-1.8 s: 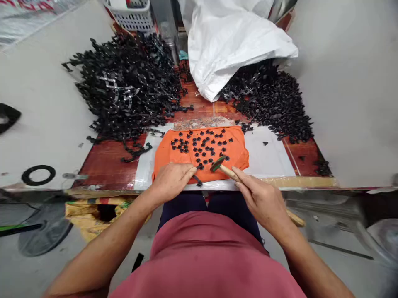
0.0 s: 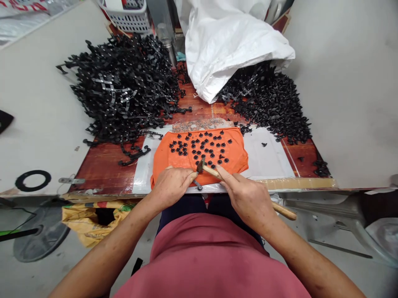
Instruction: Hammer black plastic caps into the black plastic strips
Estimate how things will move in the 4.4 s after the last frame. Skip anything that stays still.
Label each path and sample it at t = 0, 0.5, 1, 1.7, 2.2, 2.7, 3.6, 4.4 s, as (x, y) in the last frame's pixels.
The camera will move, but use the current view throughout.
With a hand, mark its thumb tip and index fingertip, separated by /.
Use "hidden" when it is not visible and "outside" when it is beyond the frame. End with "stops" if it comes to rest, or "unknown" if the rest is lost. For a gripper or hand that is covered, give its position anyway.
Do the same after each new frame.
small hammer with green head and wooden handle: (226, 178) (227, 168) (218, 186) (235, 194) (238, 195) (236, 185) (224, 169) (222, 165)
black plastic strip: (196, 180) (195, 183) (194, 185) (194, 171) stops
left hand: (196, 173)/(188, 186) (194, 179)/(185, 162) (192, 169)/(194, 163) (193, 159)/(191, 164) (194, 163)/(192, 165) (193, 161)/(192, 162) stops
right hand: (226, 183)/(218, 167) (214, 180)/(220, 185) (209, 190)/(212, 194) (236, 197)/(228, 182) (241, 198)/(232, 182) (239, 188)/(231, 173) (227, 173)/(218, 156) (228, 173)/(216, 152)

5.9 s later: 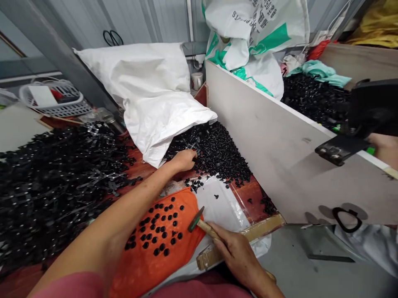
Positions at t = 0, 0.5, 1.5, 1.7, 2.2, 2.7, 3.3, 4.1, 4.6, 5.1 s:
small hammer with green head and wooden handle: (215, 236) (215, 234) (218, 230) (221, 227) (201, 231) (191, 238) (145, 242) (126, 239) (121, 255) (159, 235)
black plastic strip: hidden (198, 156) (147, 187) (107, 236) (91, 267) (101, 260) (104, 259) (92, 279) (99, 269) (98, 262)
left hand: (192, 163)/(197, 161) (199, 160)/(199, 161) (147, 188)/(148, 184) (102, 238)/(105, 231) (86, 262)/(93, 269) (101, 251)/(102, 262) (106, 249)/(108, 257) (104, 266)/(98, 265) (81, 273)/(93, 268) (93, 249)/(100, 261)
right hand: (217, 240)/(205, 221) (216, 238)/(205, 223) (217, 234)/(212, 220) (217, 231)/(216, 216) (194, 242)/(198, 223) (185, 248)/(187, 229) (145, 246)/(137, 229) (112, 260)/(122, 248) (99, 284)/(115, 269) (154, 242)/(158, 240)

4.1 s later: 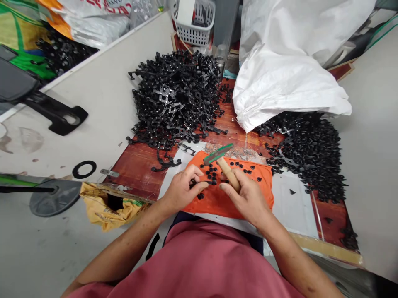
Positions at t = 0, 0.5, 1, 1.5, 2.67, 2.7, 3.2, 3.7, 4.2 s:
small hammer with green head and wooden handle: (231, 176) (229, 185) (248, 190) (244, 186) (225, 168) (227, 165) (236, 184) (224, 192) (249, 198)
black plastic strip: (197, 185) (209, 183) (194, 175) (196, 176) (196, 177) (198, 179) (210, 179) (203, 186) (201, 185)
left hand: (206, 182)/(201, 179) (199, 177)/(200, 179) (195, 165)/(192, 176) (197, 169)/(193, 177) (200, 173)/(195, 177) (202, 174)/(196, 176) (199, 179)/(199, 165) (203, 179)/(204, 170) (201, 170)/(200, 174)
right hand: (222, 184)/(221, 180) (213, 193)/(219, 190) (246, 193)/(241, 192) (244, 189)/(239, 179) (225, 173)/(219, 161) (223, 172)/(219, 163) (221, 188)/(225, 186) (212, 199)/(216, 200) (242, 202)/(239, 194)

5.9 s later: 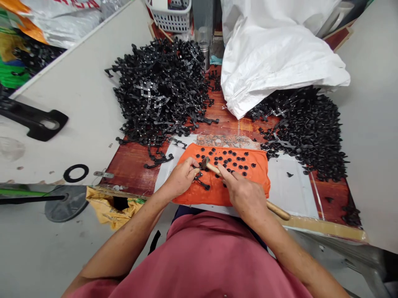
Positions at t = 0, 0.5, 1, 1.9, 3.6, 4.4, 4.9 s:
small hammer with green head and wooden handle: (229, 179) (228, 176) (277, 196) (281, 198) hidden (222, 160) (222, 162)
black plastic strip: hidden hidden hidden (286, 132) (191, 161) (194, 163) (193, 165)
left hand: (197, 170)/(197, 170) (198, 172)/(199, 173) (238, 148)/(241, 143) (286, 134)/(295, 118) (193, 147)/(192, 152) stops
right hand: (229, 181)/(220, 165) (231, 184)/(224, 164) (278, 200)/(274, 184) (283, 202)/(272, 186) unknown

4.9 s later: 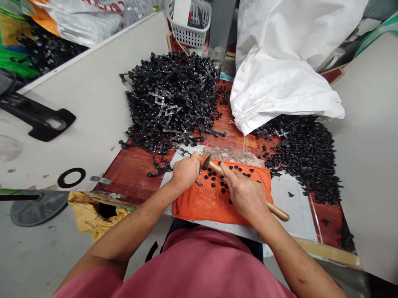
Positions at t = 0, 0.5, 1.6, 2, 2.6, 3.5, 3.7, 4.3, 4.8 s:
small hammer with green head and wooden handle: (230, 176) (229, 179) (247, 189) (242, 189) (232, 189) (251, 187) (255, 192) (251, 192) (245, 174)
black plastic strip: (198, 175) (199, 175) (197, 173) (198, 174) (197, 174) (203, 156) (205, 155) (202, 156) (202, 157)
left hand: (199, 159)/(196, 160) (199, 160)/(196, 160) (197, 175)/(199, 168) (198, 176)/(199, 169) (197, 178)/(197, 169) (200, 151)/(197, 152) (205, 151)/(203, 152) (201, 154)/(198, 156) (201, 155)/(199, 157)
right hand: (229, 178)/(224, 163) (230, 180)/(223, 164) (248, 193)/(244, 176) (242, 193)/(237, 176) (230, 192)/(223, 174) (252, 193)/(247, 174) (256, 196)/(250, 178) (252, 195)/(247, 179) (244, 177)/(239, 160)

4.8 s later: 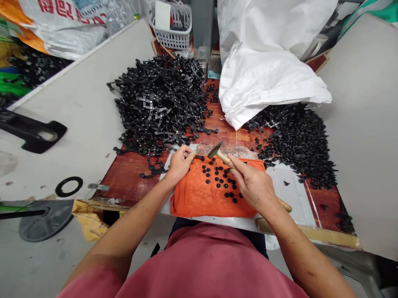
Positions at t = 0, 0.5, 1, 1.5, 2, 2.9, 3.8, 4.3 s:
small hammer with green head and wooden handle: (236, 167) (227, 164) (231, 162) (248, 176) (245, 178) (229, 162) (259, 177) (275, 202)
black plastic strip: (195, 156) (194, 156) (195, 157) (192, 154) (194, 157) (195, 156) (192, 137) hidden
left hand: (194, 154)/(192, 156) (194, 154)/(192, 157) (198, 157)/(200, 159) (195, 156)/(195, 156) (196, 157)/(196, 158) (198, 157)/(197, 159) (185, 131)/(185, 130) (259, 143)/(262, 140)
right hand: (235, 171)/(229, 155) (226, 166)/(220, 151) (230, 164)/(227, 149) (248, 179)/(245, 164) (245, 180)/(241, 166) (228, 166)/(223, 149) (258, 180)/(252, 162) (277, 203)/(270, 188)

